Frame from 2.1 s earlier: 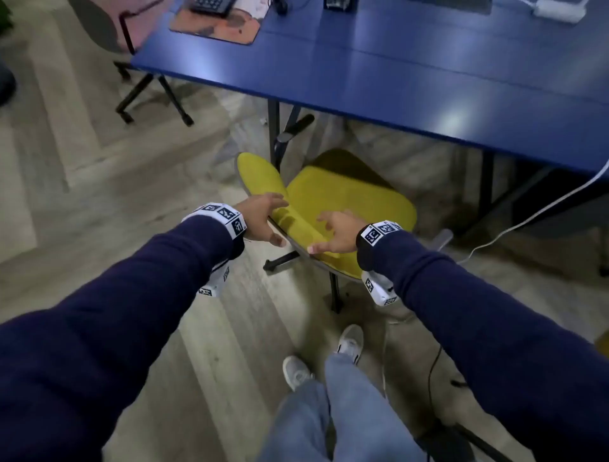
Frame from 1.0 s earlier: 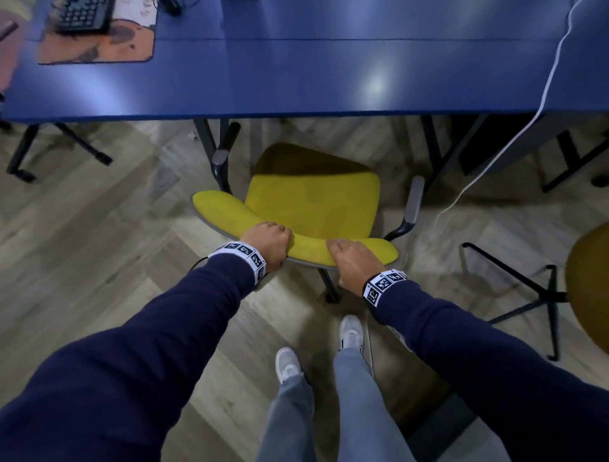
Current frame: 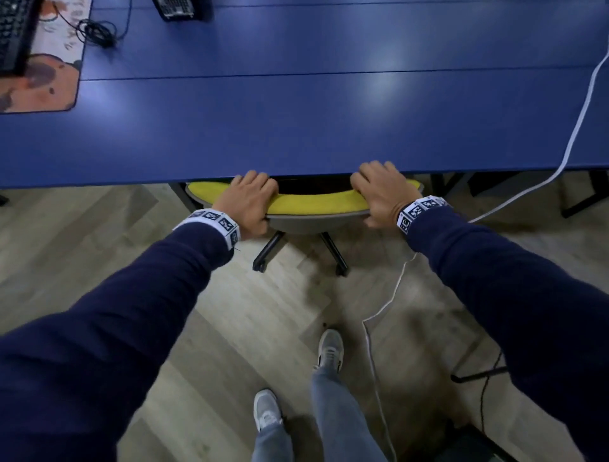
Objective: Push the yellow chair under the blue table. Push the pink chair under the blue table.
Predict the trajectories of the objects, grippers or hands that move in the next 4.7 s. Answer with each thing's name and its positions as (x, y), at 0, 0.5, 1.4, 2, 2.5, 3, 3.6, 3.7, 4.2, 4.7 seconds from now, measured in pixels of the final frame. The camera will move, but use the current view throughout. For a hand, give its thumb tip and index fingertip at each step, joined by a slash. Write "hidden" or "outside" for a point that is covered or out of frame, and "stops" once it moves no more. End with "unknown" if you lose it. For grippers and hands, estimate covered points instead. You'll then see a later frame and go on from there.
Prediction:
yellow office chair: (309, 208) (309, 200) (260, 234) (106, 315) hidden hidden hidden hidden hidden hidden
left hand: (266, 222)/(270, 198) (277, 219)/(276, 177) (191, 291)/(178, 231) outside outside outside outside outside outside outside
right hand: (369, 227)/(363, 191) (362, 221)/(353, 175) (283, 245)/(291, 207) outside outside outside outside outside outside outside

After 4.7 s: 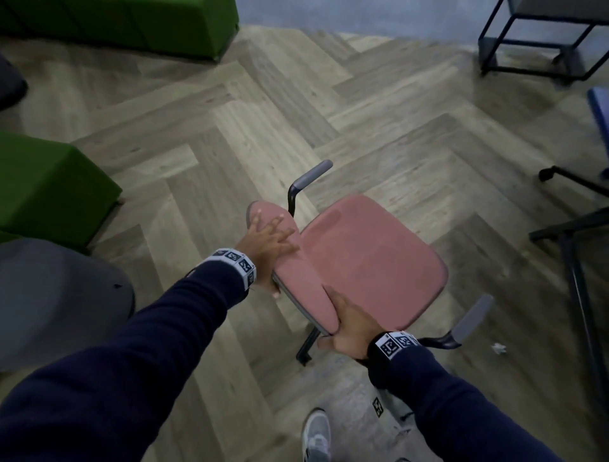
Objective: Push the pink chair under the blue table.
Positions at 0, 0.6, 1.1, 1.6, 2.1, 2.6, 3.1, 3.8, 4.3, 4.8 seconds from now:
pink office chair: (338, 271) (345, 277) (371, 285) (422, 303) (472, 316) (509, 325) (513, 329) (533, 336) (539, 339) (544, 335)
left hand: (277, 295)/(297, 244) (320, 325)/(318, 275) (378, 314)/(355, 288) (462, 336)/(433, 308) (552, 353)/(510, 323) outside/(571, 328) outside/(595, 315) outside outside outside
right hand: (316, 343)/(324, 282) (353, 365)/(351, 302) (400, 388)/(393, 321) (466, 398)/(468, 363) (567, 399)/(549, 383) outside outside outside outside outside

